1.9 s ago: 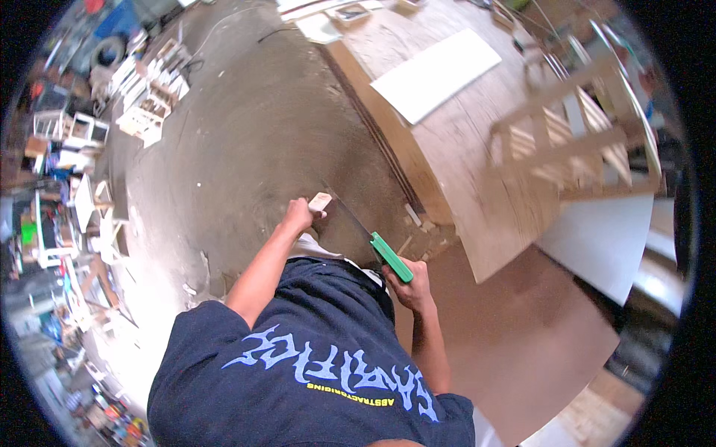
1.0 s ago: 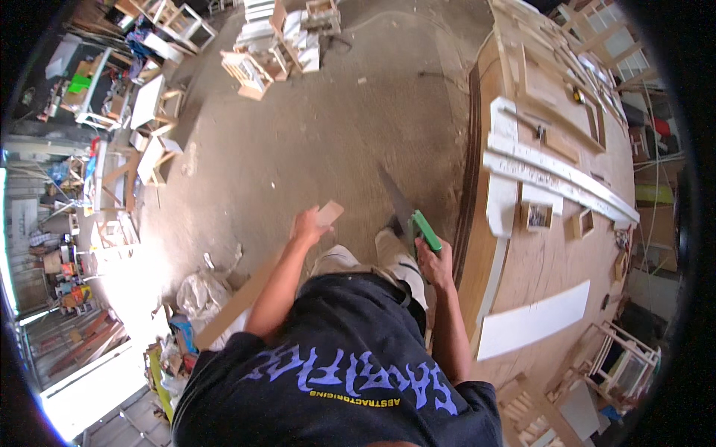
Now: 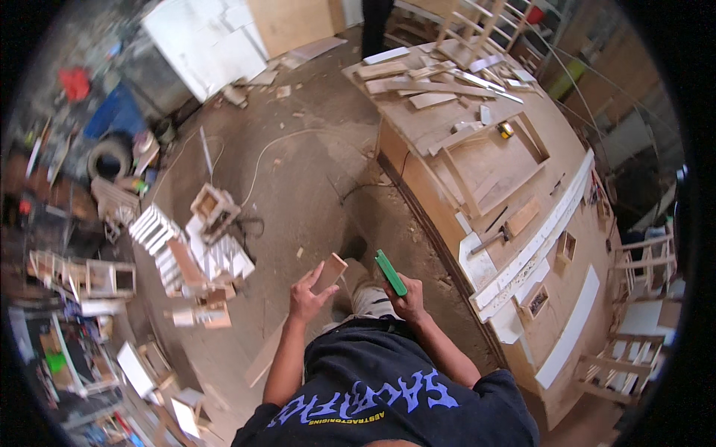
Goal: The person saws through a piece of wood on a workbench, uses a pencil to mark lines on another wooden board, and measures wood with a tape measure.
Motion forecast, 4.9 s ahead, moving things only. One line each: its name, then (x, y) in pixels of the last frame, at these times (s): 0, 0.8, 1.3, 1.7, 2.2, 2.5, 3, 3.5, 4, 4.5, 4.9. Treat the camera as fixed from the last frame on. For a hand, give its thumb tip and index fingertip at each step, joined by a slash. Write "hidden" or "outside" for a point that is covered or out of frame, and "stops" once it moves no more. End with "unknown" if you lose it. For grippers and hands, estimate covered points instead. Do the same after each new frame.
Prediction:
hand saw with green handle: (381, 260) (430, 115) (437, 119) stops
long wooden slat: (313, 293) (344, 126) (361, 97) (374, 107) (390, 125) (411, 123) (494, 169) (517, 185) stops
left hand: (337, 289)/(322, 263) (345, 133)/(346, 119) (354, 101)/(365, 95) (364, 110)/(381, 102) (426, 102)/(446, 88) (456, 62)/(464, 61) (471, 165)/(472, 162) (461, 182)/(465, 180) (458, 202)/(461, 202) (462, 217)/(458, 215) (466, 213)/(461, 212)
right hand: (385, 284)/(390, 285) (406, 142)/(411, 144) (393, 135)/(405, 131) (385, 114)/(383, 115) (329, 145)/(358, 152) (340, 197)/(358, 201) (431, 210)/(434, 215) (487, 209)/(490, 214) (485, 204)/(490, 210) stops

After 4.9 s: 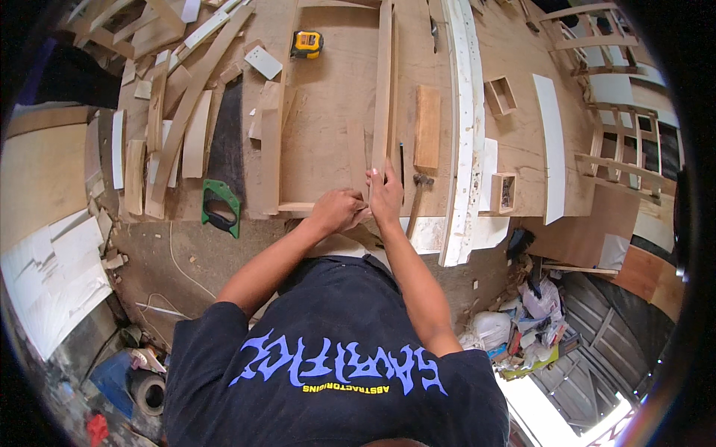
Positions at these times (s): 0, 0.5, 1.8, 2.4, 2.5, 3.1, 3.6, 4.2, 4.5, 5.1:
long wooden slat: (383, 101) (376, 99) (374, 81) (367, 81) (366, 81) (360, 81) (361, 86) (366, 87) (370, 78) (367, 79)
left hand: (366, 211)/(360, 209) (362, 204)/(354, 196) (382, 13)/(358, 8) (373, 3)/(362, 16) (373, 4)/(358, 15) (363, 5)/(350, 13) (368, 44)/(350, 36) (358, 205)/(354, 188) (364, 207)/(357, 194) (366, 188)/(366, 184)
right hand: (374, 170)/(385, 158) (364, 168)/(374, 155) (369, 163)/(380, 137) (362, 171)/(372, 143) (361, 171)/(370, 143) (357, 172)/(365, 147) (358, 164)/(368, 140) (360, 155)/(368, 138) (367, 152)/(372, 138) (376, 138)/(381, 125)

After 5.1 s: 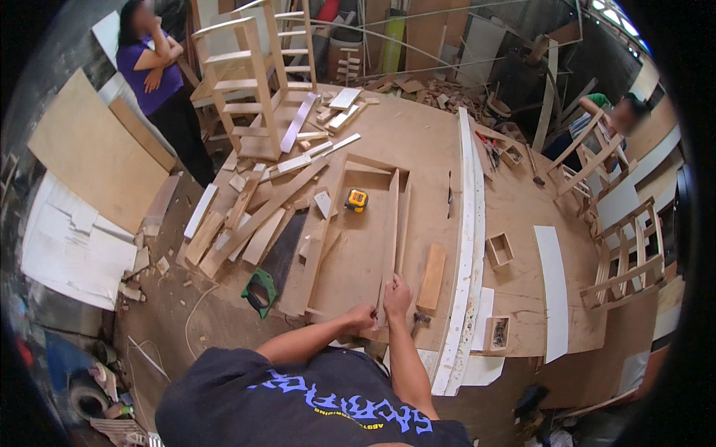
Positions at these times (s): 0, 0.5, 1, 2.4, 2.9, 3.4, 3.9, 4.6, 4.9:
long wooden slat: (390, 237) (380, 251) (335, 245) (429, 313) (448, 361) (432, 407) (489, 398) (527, 354) (531, 333)
long wooden slat: (261, 213) (261, 213) (280, 204) (418, 306) (441, 351) (423, 398) (479, 395) (520, 354) (525, 335)
left hand: (374, 323)/(375, 320) (338, 303)/(336, 300) (242, 256)/(230, 239) (308, 355)/(323, 338) (399, 376)/(415, 359) (434, 334)/(455, 327) (481, 321)/(493, 319) (516, 295)/(517, 290) (509, 338)/(500, 335)
right hand: (389, 282)/(395, 274) (386, 298)/(391, 287) (342, 299)/(348, 288) (328, 338)/(349, 344) (389, 430)/(407, 430) outside (464, 446)/(483, 437) (516, 398)/(529, 385) (525, 363)/(536, 351)

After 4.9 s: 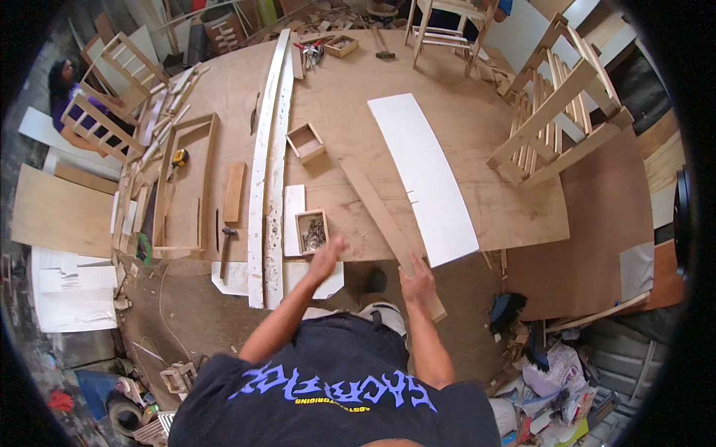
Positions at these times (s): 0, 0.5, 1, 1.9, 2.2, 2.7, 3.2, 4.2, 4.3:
claw hammer with wooden handle: (226, 247) (226, 247) (226, 247) (226, 247) (224, 230) (225, 236) (225, 271) (327, 315) (331, 312)
black pencil: (217, 229) (217, 229) (217, 229) (217, 229) (217, 229) (221, 236) (222, 266) (275, 280) (280, 279)
left hand: (337, 238)/(342, 237) (328, 289)/(327, 290) (279, 314)/(282, 306) (191, 311)/(196, 309) (189, 284)/(195, 283) (193, 259)/(199, 259) (213, 281)/(221, 281) (282, 279)/(286, 275) (287, 277)/(291, 274)
right hand: (403, 270)/(415, 252) (396, 267)/(401, 243) (337, 293)/(341, 272) (232, 252)/(243, 231) (234, 242)/(244, 234) (232, 251)/(241, 251) (226, 285)/(237, 284) (323, 317)/(333, 318) (327, 315)/(337, 316)

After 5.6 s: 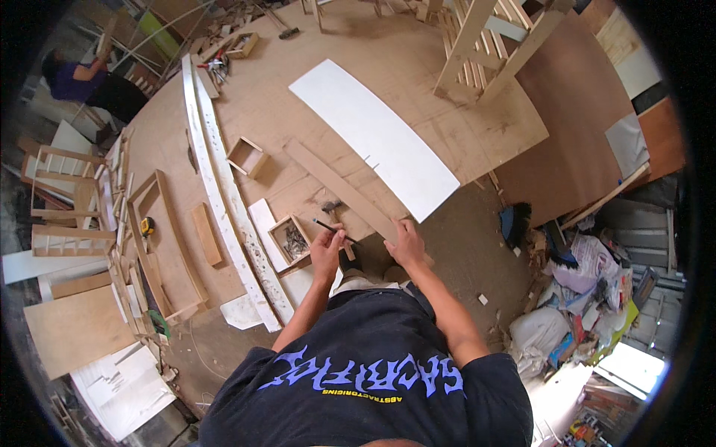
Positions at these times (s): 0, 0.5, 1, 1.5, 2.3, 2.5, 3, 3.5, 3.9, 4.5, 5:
long wooden slat: (354, 198) (363, 195) (435, 193) (481, 187) (502, 154) (500, 142) (501, 140) (501, 141) (497, 142) (506, 138) (505, 137)
long wooden slat: (351, 200) (361, 197) (432, 195) (480, 191) (503, 157) (501, 145) (502, 143) (501, 143) (497, 145) (507, 141) (507, 139)
black pencil: (333, 230) (330, 235) (348, 186) (403, 156) (428, 180) (437, 175) (435, 185) (428, 183) (424, 178) (441, 160) (448, 157)
left hand: (341, 232)/(341, 227) (333, 232)/(335, 230) (356, 173)/(356, 170) (419, 140)/(413, 132) (443, 172)/(433, 173) (448, 172)/(439, 178) (447, 177)/(439, 182) (442, 173)/(432, 182) (440, 174)/(431, 182) (458, 167)/(445, 171) (462, 164)/(449, 167)
right hand: (388, 243)/(396, 220) (399, 233)/(404, 213) (476, 251)/(484, 230) (527, 236)/(532, 216) (541, 151)/(534, 138) (531, 137)/(523, 127) (524, 135)/(516, 123) (517, 141)/(510, 130) (509, 146)/(502, 133) (477, 168)/(467, 154) (473, 170)/(464, 154)

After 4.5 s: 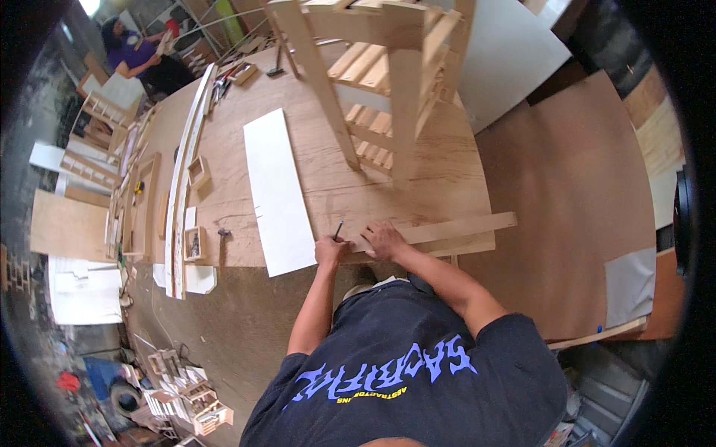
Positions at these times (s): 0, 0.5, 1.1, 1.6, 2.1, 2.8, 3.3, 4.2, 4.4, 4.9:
black pencil: (338, 231) (344, 231) (341, 233) (340, 233) (332, 227) (343, 281) (315, 333) (240, 265) (246, 266) (306, 279)
left hand: (350, 244)/(338, 243) (355, 243)/(343, 241) (351, 243)/(344, 242) (349, 243)/(342, 240) (347, 242)/(339, 242) (345, 287)/(349, 283) (316, 336)/(315, 333) (231, 271)/(234, 268) (236, 271)/(240, 270) (268, 286)/(272, 282)
right hand: (370, 253)/(365, 235) (364, 253)/(362, 234) (360, 254)/(357, 235) (357, 253)/(355, 236) (354, 249)/(350, 234) (356, 307)/(354, 296) (319, 340)/(313, 328) (239, 273)/(242, 272) (248, 273)/(249, 271) (302, 288)/(301, 284)

